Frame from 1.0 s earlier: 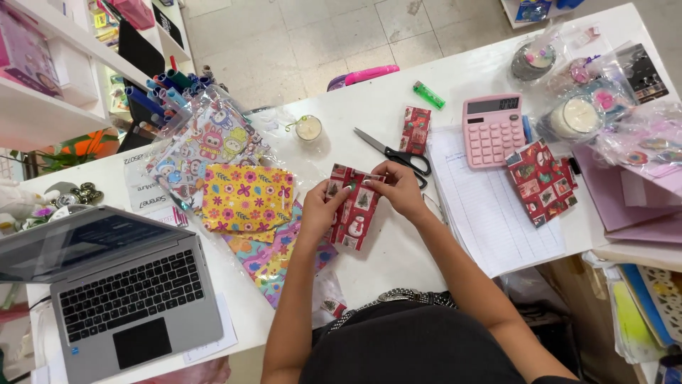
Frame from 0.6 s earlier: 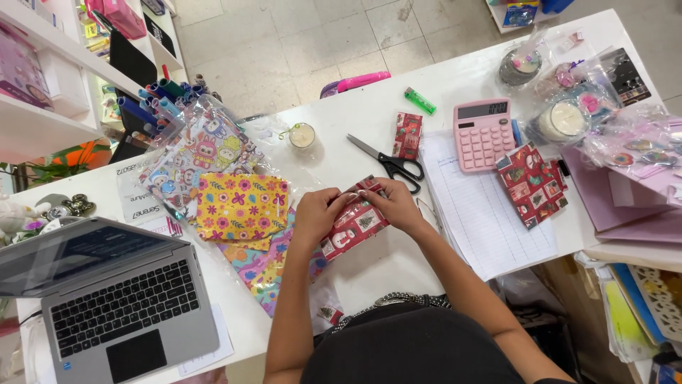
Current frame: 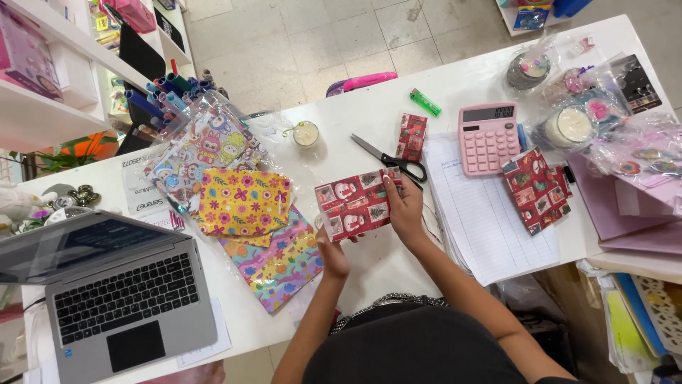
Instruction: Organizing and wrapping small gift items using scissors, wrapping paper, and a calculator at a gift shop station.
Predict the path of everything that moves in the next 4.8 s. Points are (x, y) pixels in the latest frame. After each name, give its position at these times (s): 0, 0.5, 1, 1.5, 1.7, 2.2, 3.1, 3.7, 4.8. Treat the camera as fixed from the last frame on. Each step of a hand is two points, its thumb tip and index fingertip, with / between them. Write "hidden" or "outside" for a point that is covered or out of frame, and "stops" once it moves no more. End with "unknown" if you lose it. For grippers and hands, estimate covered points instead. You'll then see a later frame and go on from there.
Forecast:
red Christmas wrapping paper packet: (358, 205) (351, 212) (323, 207) (319, 197) (315, 194) (277, 191) (298, 188) (302, 188) (322, 192)
black-handled scissors: (392, 161) (392, 161) (388, 162) (383, 169) (374, 180) (351, 214) (353, 218) (353, 217) (364, 200)
left hand: (312, 241)/(347, 212) (319, 225)/(345, 228) (339, 211)/(352, 232) (338, 207)/(345, 221) (335, 201)/(341, 213) (303, 196)/(310, 207) (323, 198)/(328, 212) (325, 198)/(331, 214) (345, 207)/(343, 221)
right hand: (388, 177)/(381, 186) (381, 187)/(373, 199) (388, 192)/(393, 173) (391, 198)/(397, 192) (387, 206)/(393, 194) (348, 228)/(340, 213) (349, 228)/(345, 220) (349, 228)/(346, 224) (358, 214)/(359, 209)

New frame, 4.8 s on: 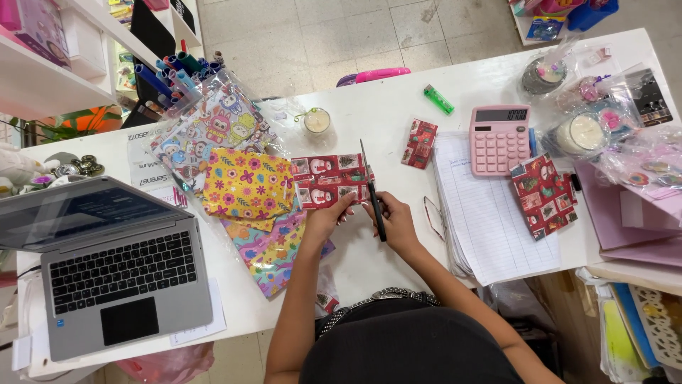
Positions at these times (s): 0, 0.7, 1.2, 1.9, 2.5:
red Christmas wrapping paper packet: (330, 181) (337, 190) (350, 191) (345, 210) (349, 193)
black-handled scissors: (372, 192) (380, 185) (409, 178) (398, 187) (405, 176)
left hand: (352, 198)/(349, 212) (345, 218)/(334, 210) (344, 221)/(334, 231) (330, 204)/(335, 195) (301, 188)/(313, 174)
right hand: (365, 205)/(366, 200) (376, 198)/(379, 186) (382, 190)/(402, 171) (365, 206)/(386, 186) (378, 189)/(395, 181)

